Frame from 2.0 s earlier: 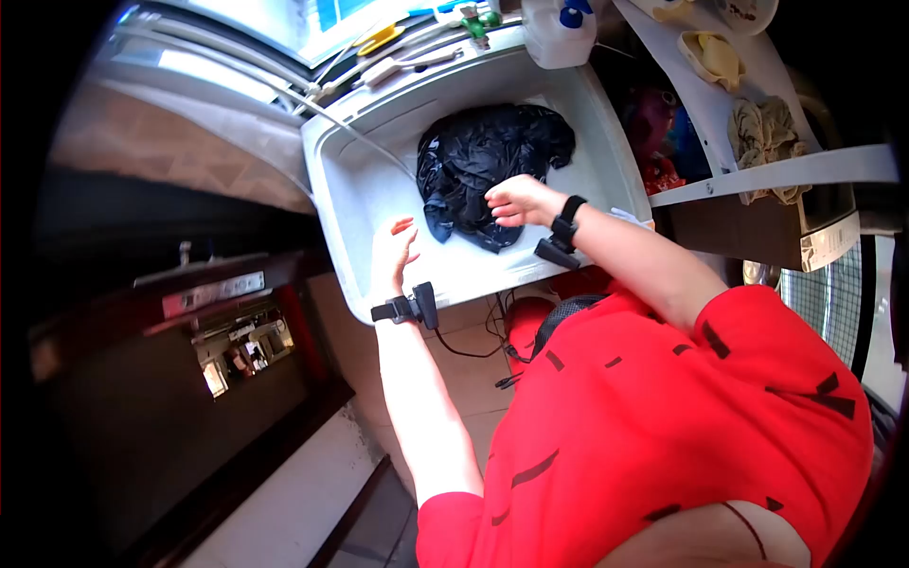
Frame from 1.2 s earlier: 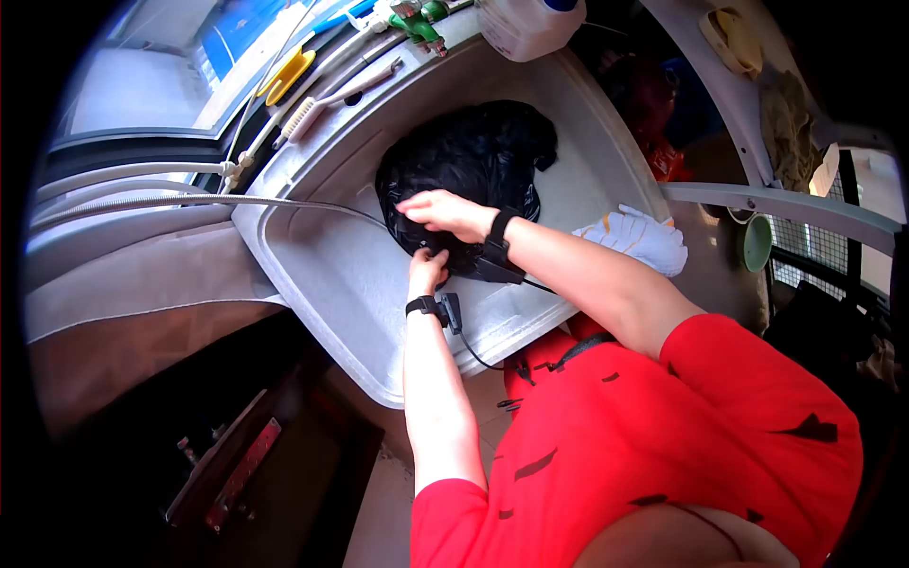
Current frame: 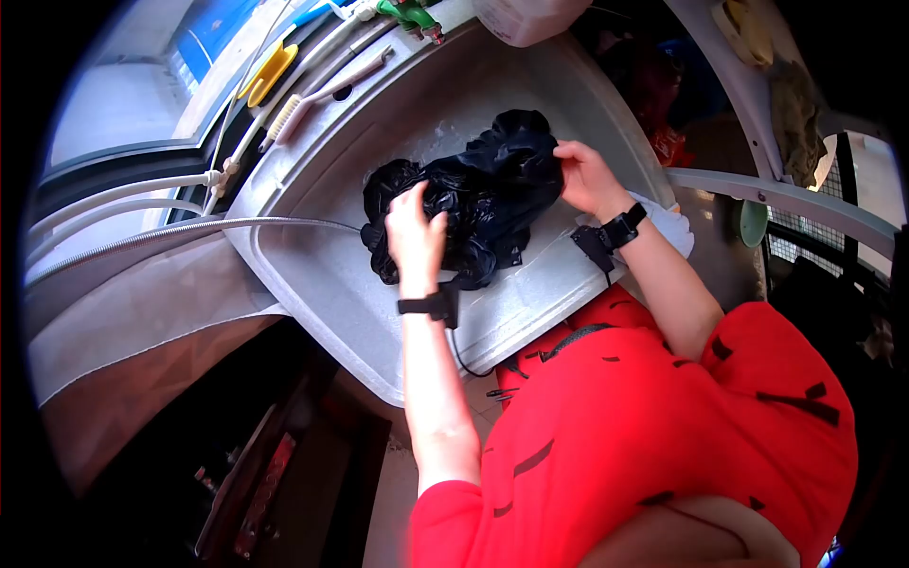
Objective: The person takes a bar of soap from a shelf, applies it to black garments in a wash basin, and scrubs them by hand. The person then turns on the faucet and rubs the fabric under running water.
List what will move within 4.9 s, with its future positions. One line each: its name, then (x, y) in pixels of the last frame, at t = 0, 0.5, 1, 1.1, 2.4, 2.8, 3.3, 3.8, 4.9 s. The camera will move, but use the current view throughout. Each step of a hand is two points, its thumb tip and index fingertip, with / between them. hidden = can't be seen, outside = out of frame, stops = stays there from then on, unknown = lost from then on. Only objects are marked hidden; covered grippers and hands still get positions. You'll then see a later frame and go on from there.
large navy-black garment: (504, 177) (563, 158) (623, 163) (654, 158) (495, 161) (496, 182) (470, 172) (449, 192) (485, 183)
small glossy black garment: (391, 210) (404, 217) (408, 241) stops
left hand: (440, 214)/(424, 180) (419, 221)/(425, 214) (549, 158)/(523, 123) (596, 169)/(564, 120) (473, 170)/(445, 157) (496, 196)/(479, 172) (411, 146)/(444, 139) (401, 204)/(439, 177) (446, 259)/(387, 205)
right hand: (553, 147)/(539, 140) (655, 108)/(623, 89) (769, 160)/(700, 99) (820, 168)/(758, 101) (505, 152)/(496, 165) (501, 123)/(480, 136) (513, 133)/(490, 129) (490, 181)/(493, 165) (579, 161)/(551, 146)

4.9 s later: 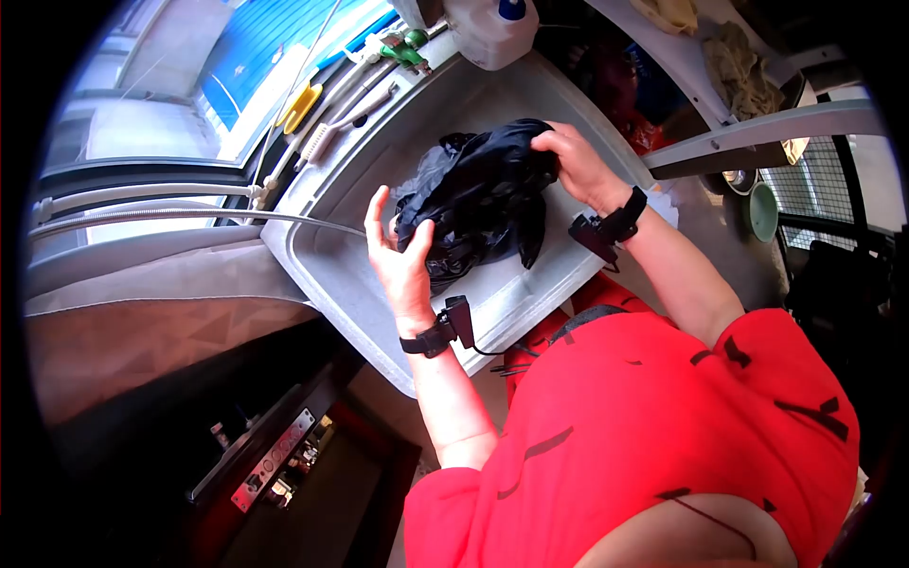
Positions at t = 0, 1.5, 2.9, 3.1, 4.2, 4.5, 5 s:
large navy-black garment: (480, 185) (463, 194) (476, 201) (458, 204) (481, 170) stops
left hand: (434, 220)/(390, 184) (414, 169)/(416, 145) (410, 222)/(445, 186) (402, 203)/(436, 164) (435, 184)/(461, 155) (440, 191)/(471, 166) (444, 194)/(456, 171)
right hand: (534, 140)/(512, 134) (483, 157)/(469, 135) (645, 3)/outside outside (452, 223)/(434, 197) (451, 228)/(435, 208) (452, 218)/(434, 200)

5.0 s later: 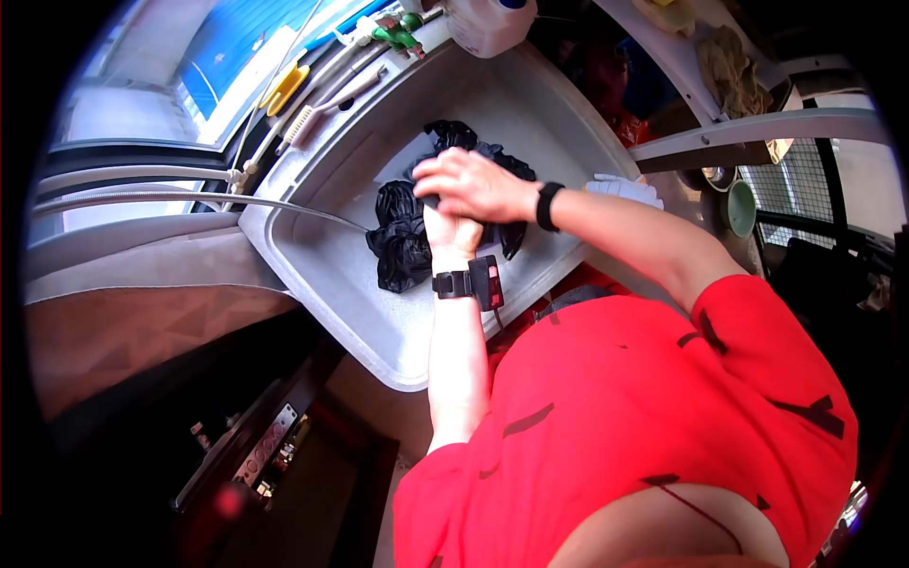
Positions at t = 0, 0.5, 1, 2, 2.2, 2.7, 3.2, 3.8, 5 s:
large navy-black garment: (476, 152) (472, 188) (487, 162) (460, 167) (446, 201) (464, 201) (471, 169) (463, 219) (454, 182)
pale yellow soap bar: hidden hidden hidden hidden (465, 156) hidden hidden hidden (497, 180)
left hand: (432, 178)/(445, 155) (436, 172)/(462, 149) (423, 176)/(439, 152) (410, 183)/(431, 168) (409, 190)/(424, 176) (427, 177)/(448, 159) (435, 198)/(448, 180) (396, 197)/(443, 165) (395, 211)/(447, 179)
right hand: (442, 202)/(424, 183) (436, 160)/(431, 139) (430, 198)/(420, 179) (455, 189)/(439, 184) (453, 166)/(438, 148) (434, 171)/(428, 160) (435, 234)/(423, 221) (429, 191)/(422, 176) (472, 160)/(452, 165)

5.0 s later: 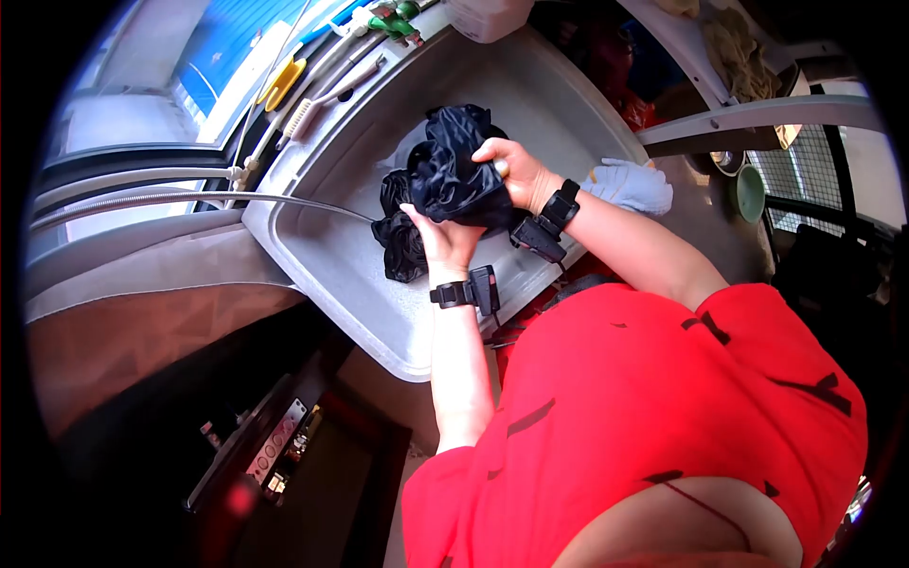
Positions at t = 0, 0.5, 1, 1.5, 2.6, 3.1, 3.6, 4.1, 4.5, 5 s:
large navy-black garment: (457, 170) (458, 139) (466, 195) (467, 154) (453, 187) (467, 179) (462, 207) (456, 158) (463, 157) (451, 203)
pale yellow soap bar: (501, 168) hidden hidden hidden (502, 190) (515, 186) hidden hidden hidden (507, 199)
left hand: (398, 201)/(450, 167) (424, 188)/(458, 164) (425, 185)/(462, 159) (420, 187)/(447, 164) (402, 195)/(424, 173) (434, 193)/(416, 196) (436, 185)/(456, 168) (457, 191)/(448, 173) (440, 198)/(457, 179) (409, 226)/(437, 217)
right hand: (475, 147)/(455, 153) (443, 191)/(435, 174) (449, 165)/(442, 152) (440, 218)/(423, 201) (477, 169)/(481, 168) (479, 163)/(467, 168) (456, 183)/(446, 168) (455, 218)/(436, 202) (452, 217)/(436, 205) (488, 179)/(490, 187)

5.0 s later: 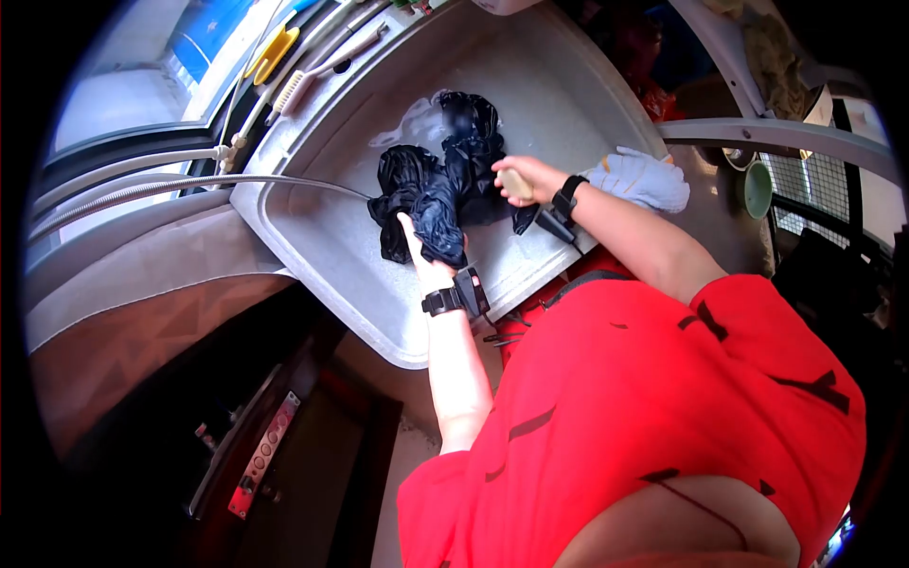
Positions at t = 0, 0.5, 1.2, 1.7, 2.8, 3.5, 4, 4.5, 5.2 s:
large navy-black garment: (454, 185) (472, 197) (458, 207) (431, 204) (476, 184) (463, 186) (448, 191) (440, 183) (470, 193)
pale yellow soap bar: (514, 183) hidden hidden hidden hidden (504, 151) hidden hidden hidden
left hand: (408, 208)/(438, 199) (459, 184)/(452, 160) (484, 194)/(455, 173) (467, 190)/(439, 170) (461, 171)/(469, 166) (432, 210)/(427, 178) (420, 199)/(443, 174) (466, 180)/(449, 170) (456, 194)/(442, 163)
right hand: (495, 161)/(496, 169) (468, 156)/(461, 149) (436, 180)/(431, 168) (441, 178)/(432, 151) (483, 147)/(467, 175) (490, 155)/(495, 153) (462, 169)/(457, 152) (455, 159)/(448, 145) (452, 167)/(446, 150)

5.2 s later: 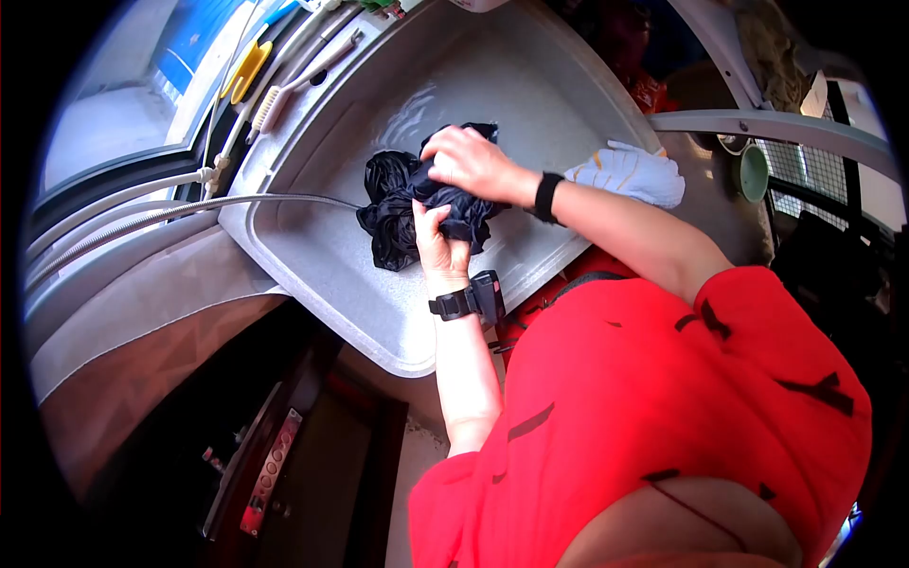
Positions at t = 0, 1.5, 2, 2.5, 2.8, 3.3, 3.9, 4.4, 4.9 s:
large navy-black garment: (457, 202) (453, 188) (473, 186) (463, 180) (476, 177) (468, 175) (460, 174) (447, 183) (434, 181)
left hand: (442, 204)/(427, 172) (478, 176)/(452, 152) (442, 158)/(474, 153) (460, 144)/(477, 157) (473, 152)/(478, 149) (417, 172)/(444, 156) (409, 177)/(429, 157) (413, 184)/(416, 169) (403, 174)/(408, 155)
right hand: (436, 177)/(430, 159) (463, 140)/(450, 146) (480, 132)/(469, 139) (477, 149)/(471, 153) (563, 108)/(544, 75) unknown

